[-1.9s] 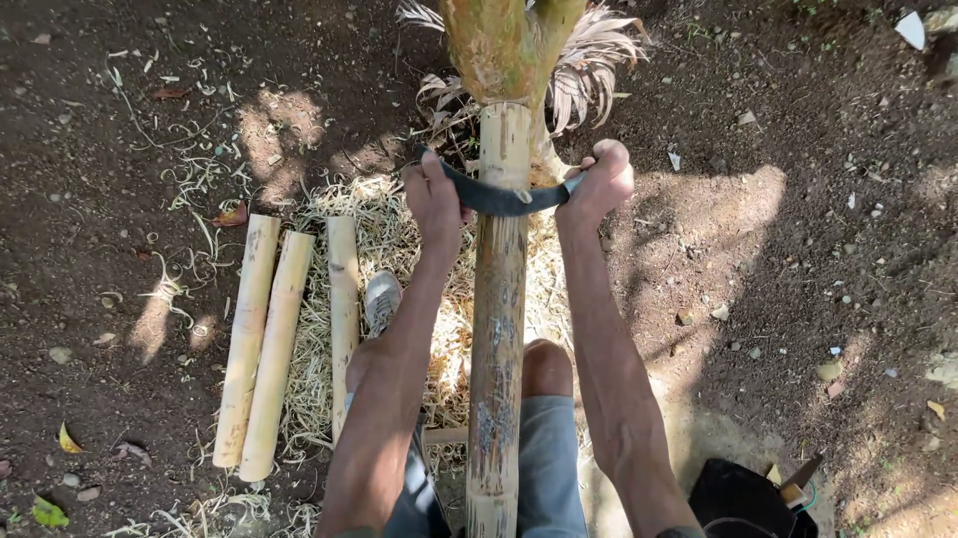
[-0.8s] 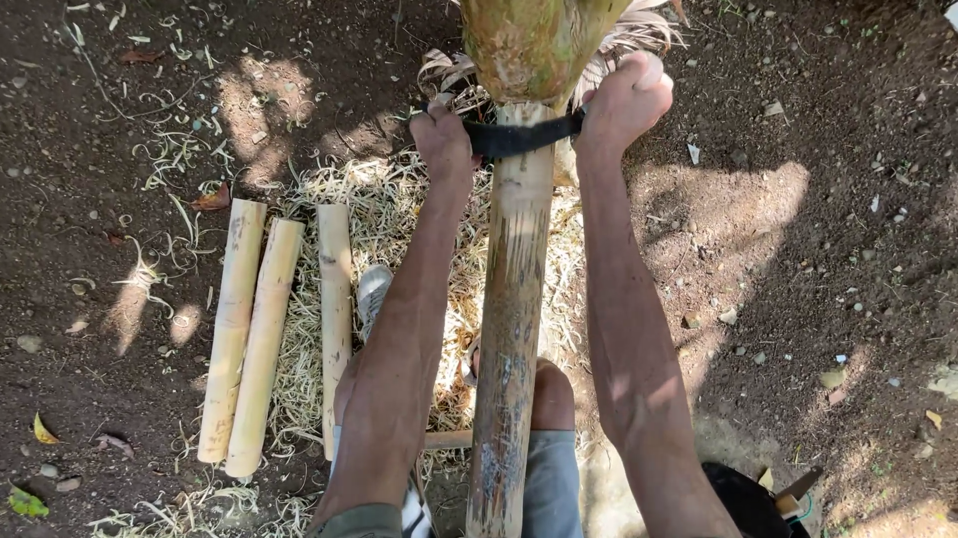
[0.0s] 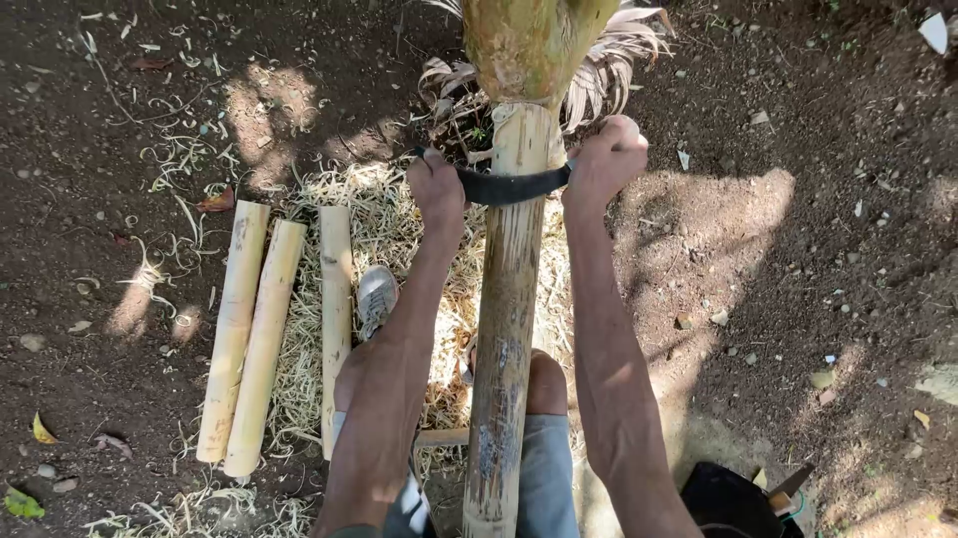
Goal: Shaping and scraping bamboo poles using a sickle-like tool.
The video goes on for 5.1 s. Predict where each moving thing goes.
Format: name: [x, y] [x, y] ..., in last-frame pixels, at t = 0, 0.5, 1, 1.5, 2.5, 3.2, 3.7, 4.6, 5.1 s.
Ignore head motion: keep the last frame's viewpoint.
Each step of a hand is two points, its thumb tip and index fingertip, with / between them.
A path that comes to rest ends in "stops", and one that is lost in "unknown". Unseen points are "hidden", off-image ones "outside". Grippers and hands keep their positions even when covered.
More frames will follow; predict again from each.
curved sickle: [512, 188] [513, 149] [513, 125] [513, 177] [513, 175] [518, 134] [515, 134] [519, 107] [511, 160]
left hand: [431, 150]/[445, 162] [429, 109]/[441, 124] [423, 83]/[436, 98] [426, 128]/[443, 148] [427, 129]/[445, 140] [428, 84]/[446, 105] [433, 98]/[444, 107] [430, 68]/[443, 83] [418, 114]/[434, 120]
right hand: [617, 119]/[610, 128] [626, 80]/[606, 91] [621, 65]/[612, 69] [610, 122]/[595, 121] [609, 119]/[600, 116] [617, 71]/[611, 84] [621, 77]/[604, 87] [629, 39]/[612, 53] [604, 105]/[592, 110]

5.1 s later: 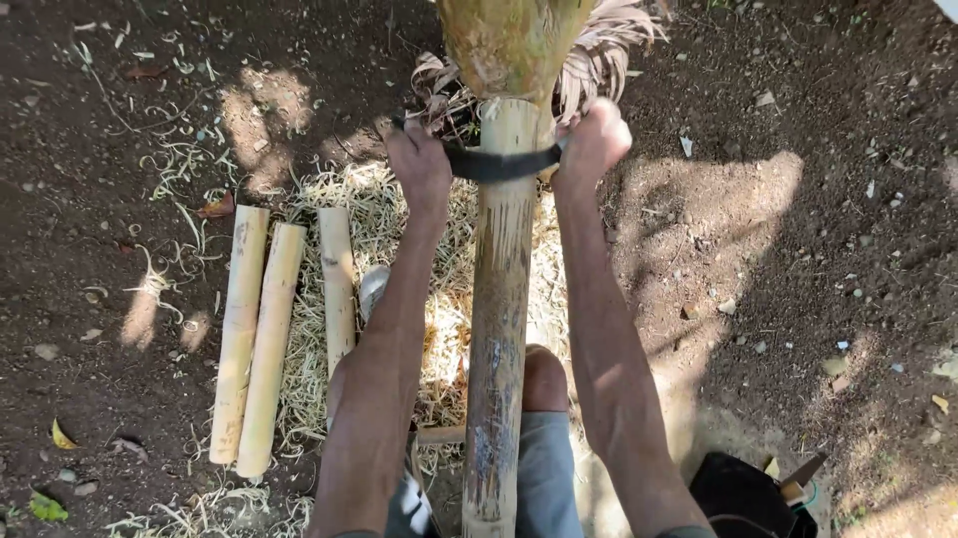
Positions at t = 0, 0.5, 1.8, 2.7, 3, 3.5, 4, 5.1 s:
curved sickle: [506, 166] [506, 176] [513, 191] [515, 133] [515, 150] [511, 184] [518, 131] [523, 267]
left hand: [413, 125]/[428, 130] [417, 127]/[435, 143] [431, 140]/[445, 153] [425, 80]/[442, 98] [431, 92]/[448, 110] [428, 128]/[439, 148] [435, 70]/[452, 90] [424, 262]/[438, 275]
right hand: [597, 107]/[585, 112] [590, 119]/[586, 130] [585, 153]/[585, 155] [607, 71]/[591, 85] [603, 106]/[592, 119] [593, 133]/[586, 145] [600, 77]/[587, 87] [632, 205]/[621, 197]

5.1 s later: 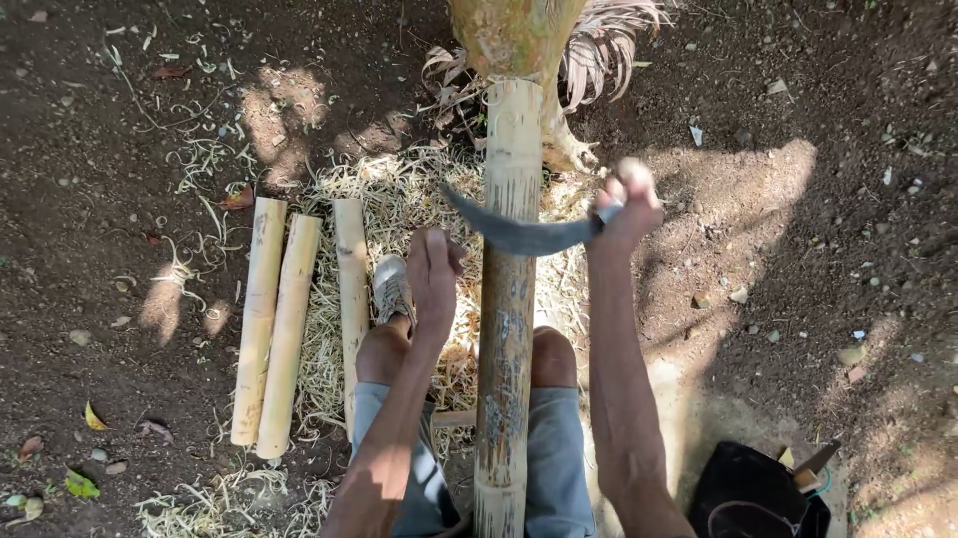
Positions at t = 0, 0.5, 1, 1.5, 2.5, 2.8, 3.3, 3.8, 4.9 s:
curved sickle: [531, 238] [621, 284] [615, 299] [570, 293] [510, 234] [513, 199] [509, 248] [510, 218] [517, 179]
long partly scraped bamboo pole: [506, 314] [503, 316] [505, 337] [500, 351] [508, 327] stops
left hand: [432, 229]/[447, 243] [532, 148]/[529, 102] [528, 312]/[521, 287] [479, 285]/[471, 281] [419, 186]/[440, 202] [416, 151]/[440, 160] [414, 199]/[435, 212] [414, 165]/[437, 178] [418, 123]/[441, 141]
right hand: [638, 171]/[628, 164] [673, 315]/[671, 314] [663, 330]/[656, 324] [656, 296]/[649, 294] [594, 174]/[592, 169] [592, 138]/[591, 138] [588, 192]/[580, 186] [592, 153]/[585, 161] [600, 126]/[605, 113]

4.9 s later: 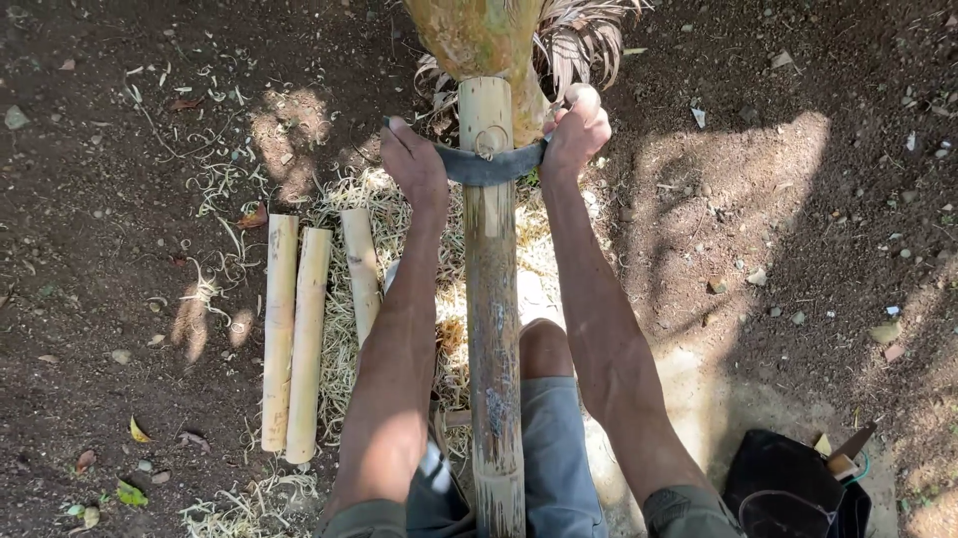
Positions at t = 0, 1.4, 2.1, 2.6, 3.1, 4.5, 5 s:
curved sickle: [493, 169] [506, 204] [500, 209] [504, 230] [497, 175] [510, 230] [505, 198]
left hand: [393, 120]/[416, 137] [419, 160]/[441, 172] [409, 181]/[427, 185] [415, 198]/[434, 211] [404, 146]/[424, 154] [423, 201]/[441, 213] [427, 175]/[439, 189]
right hand: [569, 114]/[574, 101] [582, 141]/[573, 139] [576, 129]/[568, 132] [588, 151]/[577, 159] [589, 87]/[573, 103] [597, 146]/[595, 150] [587, 109]/[587, 117]

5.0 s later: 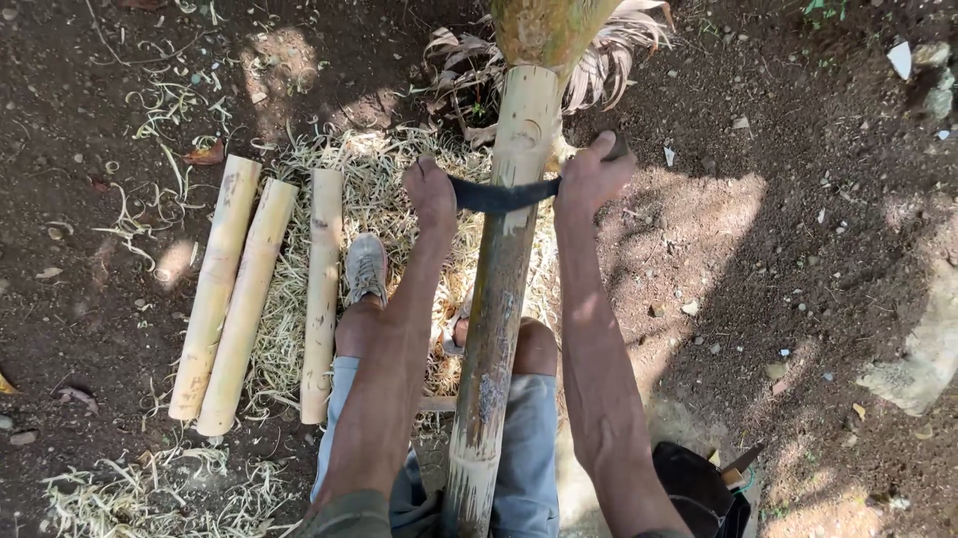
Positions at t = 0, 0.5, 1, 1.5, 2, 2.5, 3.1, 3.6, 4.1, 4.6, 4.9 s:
curved sickle: [506, 199] [504, 220] [507, 187] [505, 239] [500, 206] [508, 204] [503, 233] [506, 261] [507, 239] [514, 219] [508, 225]
long partly scraped bamboo pole: [497, 302] [497, 302] [497, 302] [497, 302] [497, 302] [497, 302] [497, 302] [498, 321] [484, 293] stops
left hand: [428, 157]/[438, 174] [424, 171]/[437, 189] [432, 146]/[441, 161] [421, 194]/[438, 206] [430, 175]/[437, 182] [424, 152]/[440, 169] [421, 194]/[443, 199] [522, 360]/[488, 335] [454, 228]/[461, 238] [441, 157]/[449, 175] [431, 167]/[447, 182]
right hand: [606, 132]/[601, 139] [602, 159]/[596, 163] [608, 124]/[604, 128] [604, 170]/[600, 169] [597, 127]/[600, 128] [613, 140]/[605, 140] [601, 166]/[591, 166] [601, 217]/[589, 218] [601, 210]/[590, 208] [588, 184]/[579, 182] [586, 184]/[573, 183]

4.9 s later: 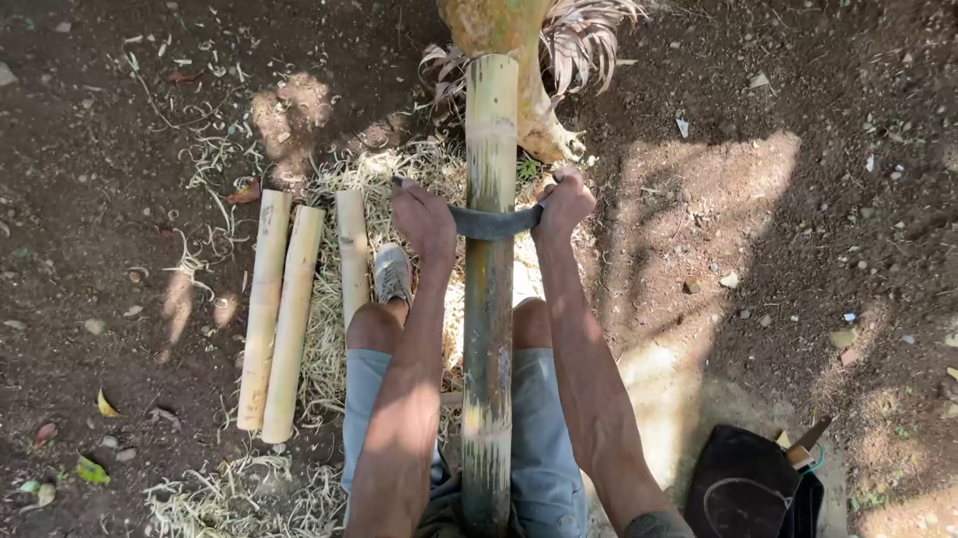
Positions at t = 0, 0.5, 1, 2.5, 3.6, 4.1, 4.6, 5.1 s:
curved sickle: [494, 226] [494, 194] [500, 142] [503, 196] [503, 166] [502, 189] [500, 219] [509, 211]
left hand: [408, 180]/[427, 192] [410, 142]/[428, 155] [415, 96]/[431, 109] [423, 148]/[443, 159] [423, 122]/[439, 137] [425, 141]/[444, 150] [417, 184]/[436, 197] [431, 175]/[447, 183]
right hand: [569, 176]/[556, 177] [566, 138]/[558, 147] [579, 94]/[578, 94] [581, 146]/[587, 139] [580, 118]/[586, 112] [587, 138]/[593, 132] [579, 153]/[575, 152] [589, 150]/[597, 146]

